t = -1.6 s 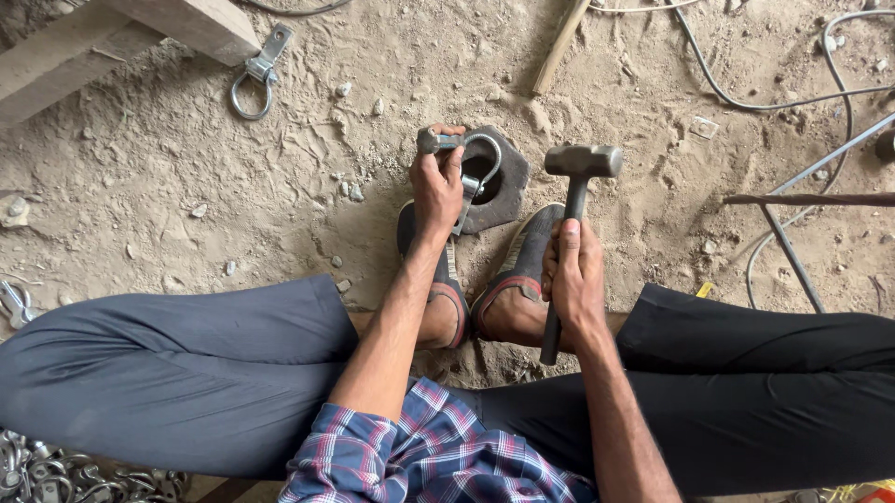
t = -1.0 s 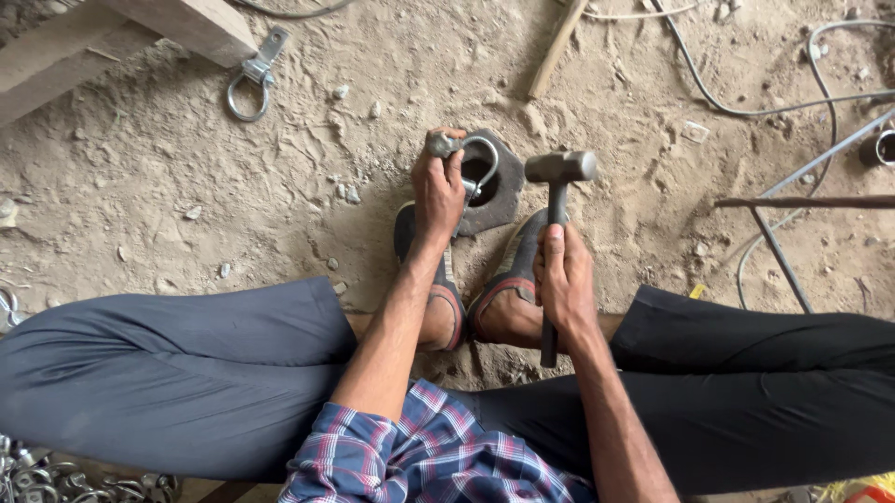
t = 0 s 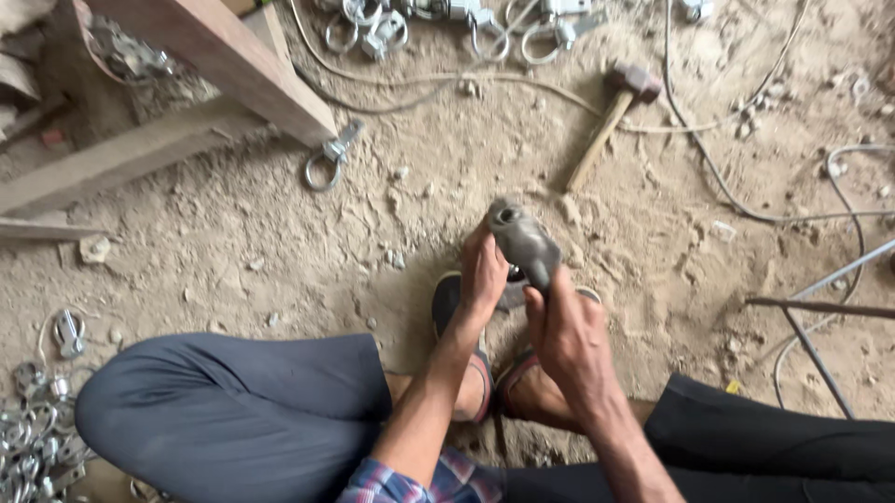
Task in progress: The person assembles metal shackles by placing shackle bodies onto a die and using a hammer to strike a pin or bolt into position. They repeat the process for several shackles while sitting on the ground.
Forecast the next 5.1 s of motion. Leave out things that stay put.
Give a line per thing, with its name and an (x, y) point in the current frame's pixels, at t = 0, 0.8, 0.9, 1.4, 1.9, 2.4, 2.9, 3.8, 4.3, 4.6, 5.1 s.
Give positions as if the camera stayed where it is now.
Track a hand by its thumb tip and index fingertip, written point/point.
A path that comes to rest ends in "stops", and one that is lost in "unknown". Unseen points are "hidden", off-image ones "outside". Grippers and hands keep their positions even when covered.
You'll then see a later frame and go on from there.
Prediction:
steel-handled hammer: (537, 272) (569, 310) (561, 307) (552, 306) (552, 303) (550, 305) (548, 304) (572, 295) (534, 269) (553, 292) (551, 293)
right hand: (532, 289)/(545, 284) (573, 323)/(564, 346) (562, 323)/(559, 350) (553, 328)/(560, 339) (551, 328)/(561, 327) (550, 327)/(561, 334) (550, 328)/(559, 333) (567, 315)/(567, 319) (531, 296)/(544, 292) (552, 316)/(558, 326) (551, 316)/(558, 329)

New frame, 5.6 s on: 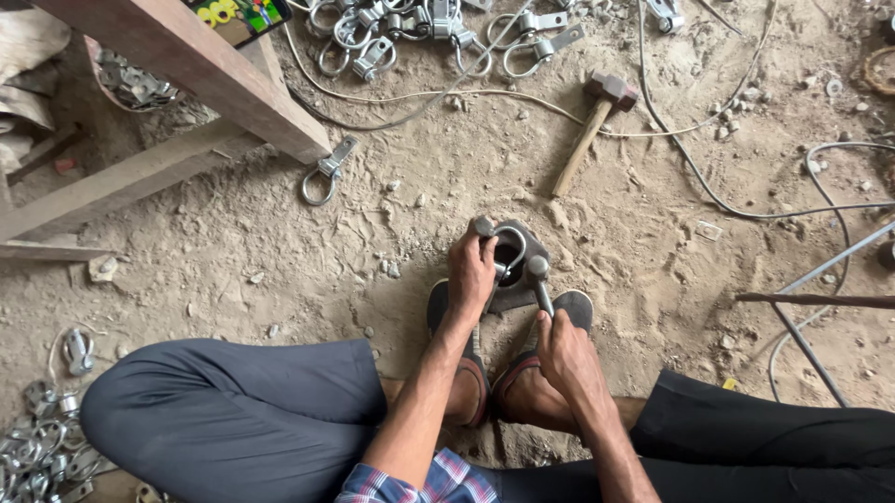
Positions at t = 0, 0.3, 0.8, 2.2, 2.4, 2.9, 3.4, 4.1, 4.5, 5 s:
hex-head bolt punch: (485, 228) (486, 226) (484, 227) (485, 226) (482, 227) (467, 230) (470, 233) (478, 233) (478, 232) (465, 231)

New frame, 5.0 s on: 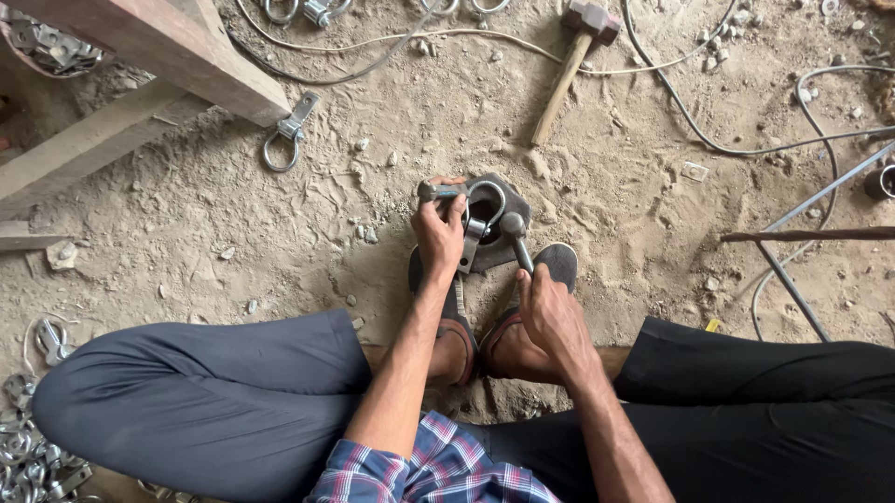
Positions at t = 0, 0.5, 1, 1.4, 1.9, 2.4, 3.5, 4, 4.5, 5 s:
right hand: (523, 278)/(530, 291) (521, 279)/(530, 290) (522, 278)/(530, 292) (523, 278)/(531, 289) (522, 279)/(532, 292) (519, 267)/(534, 252) (518, 275)/(527, 289) stops

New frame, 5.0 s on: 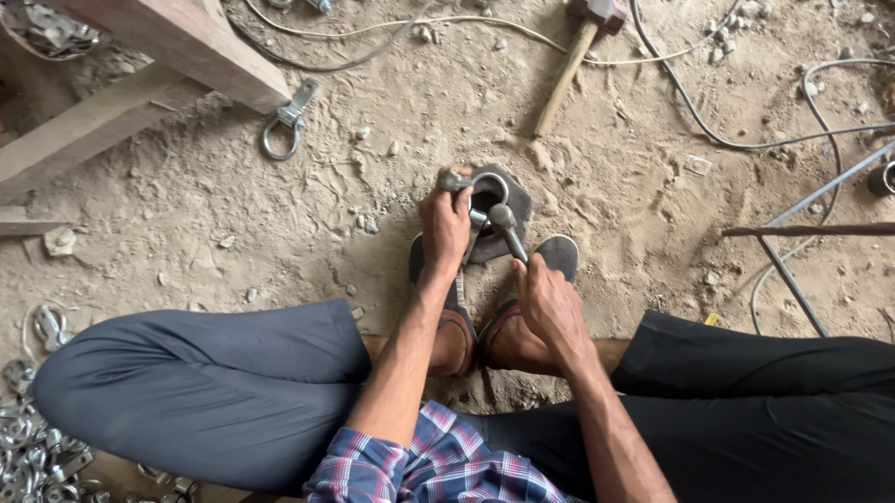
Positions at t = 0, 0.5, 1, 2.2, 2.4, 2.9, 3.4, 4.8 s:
steel-handled hammer: (513, 245) (520, 242) (524, 211) (534, 246) (532, 247) (533, 246) (534, 246) (579, 248)
hex-head bolt punch: (454, 182) (467, 177) (477, 174) (449, 179) (455, 182) (451, 179) (458, 179) (427, 178)
left hand: (468, 183)/(469, 173) (471, 183)/(467, 167) (468, 180)/(467, 161) (466, 185)/(462, 172) (467, 185)/(464, 172) (467, 184)/(465, 172) (468, 183)/(467, 171) (448, 179)/(436, 167)
right hand: (519, 269)/(530, 274) (523, 259)/(530, 279) (520, 252)/(544, 213) (539, 261)/(531, 285) (536, 262)/(529, 287) (536, 262)/(529, 284) (537, 264)/(530, 286) (585, 256)/(565, 281)

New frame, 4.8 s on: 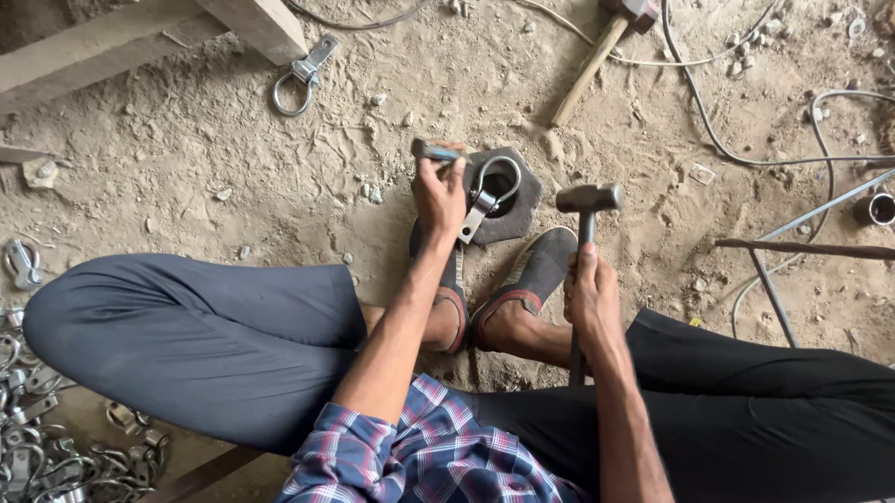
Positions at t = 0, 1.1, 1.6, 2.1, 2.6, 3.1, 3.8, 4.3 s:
steel-handled hammer: (586, 238) (581, 222) (585, 222) (585, 220) (548, 231) stops
hex-head bolt punch: (436, 151) (434, 155) (461, 158) (443, 156) (423, 171) (440, 176) (442, 181) (440, 166)
left hand: (458, 154)/(447, 141) (455, 174)/(446, 160) (479, 164)/(474, 153) (460, 159)/(449, 143) (460, 185)/(435, 177) (445, 205)/(428, 179) (455, 210)/(435, 182) (455, 186)/(436, 171)
right hand: (591, 246)/(567, 270) (589, 236)/(567, 264) (590, 236)/(567, 263) (591, 233)/(569, 260) (550, 248)/(557, 268) (544, 253)/(553, 272) stops

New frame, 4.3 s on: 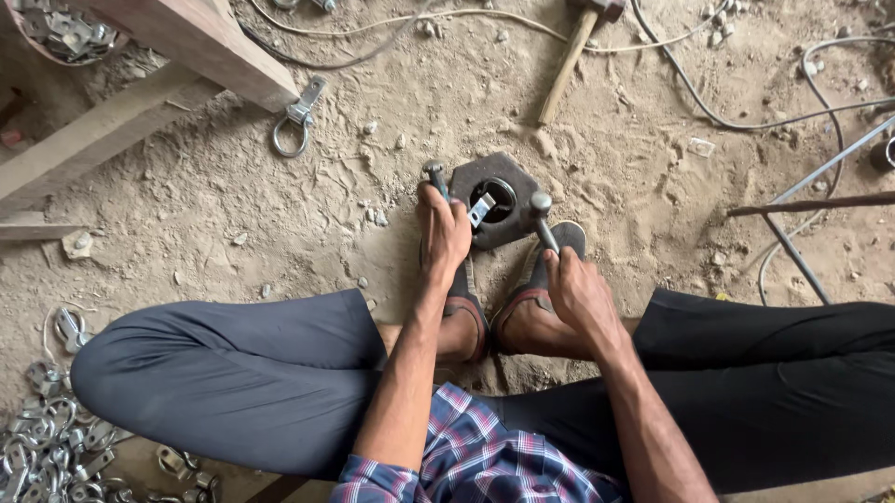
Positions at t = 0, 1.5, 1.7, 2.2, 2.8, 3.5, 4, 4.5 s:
steel-handled hammer: (545, 235) (542, 224) (545, 221) (548, 219) stops
hex-head bolt punch: (439, 183) (502, 178) (500, 174) (511, 174) (505, 174) (483, 157) (488, 162) (492, 163)
steel shackle with flat tab: (488, 204) (475, 201) (476, 198) (494, 188) (515, 180) stops
left hand: (455, 200)/(436, 188) (512, 201)/(504, 186) (512, 197)/(505, 185) (520, 193)/(521, 188) (517, 179)/(517, 178) (501, 167)/(495, 153) (503, 171)/(500, 156) (505, 172)/(505, 160)
right hand: (549, 257)/(562, 271) (543, 245)/(555, 262) (546, 244)/(559, 258) (549, 242)/(562, 252) (546, 238)/(559, 251) stops

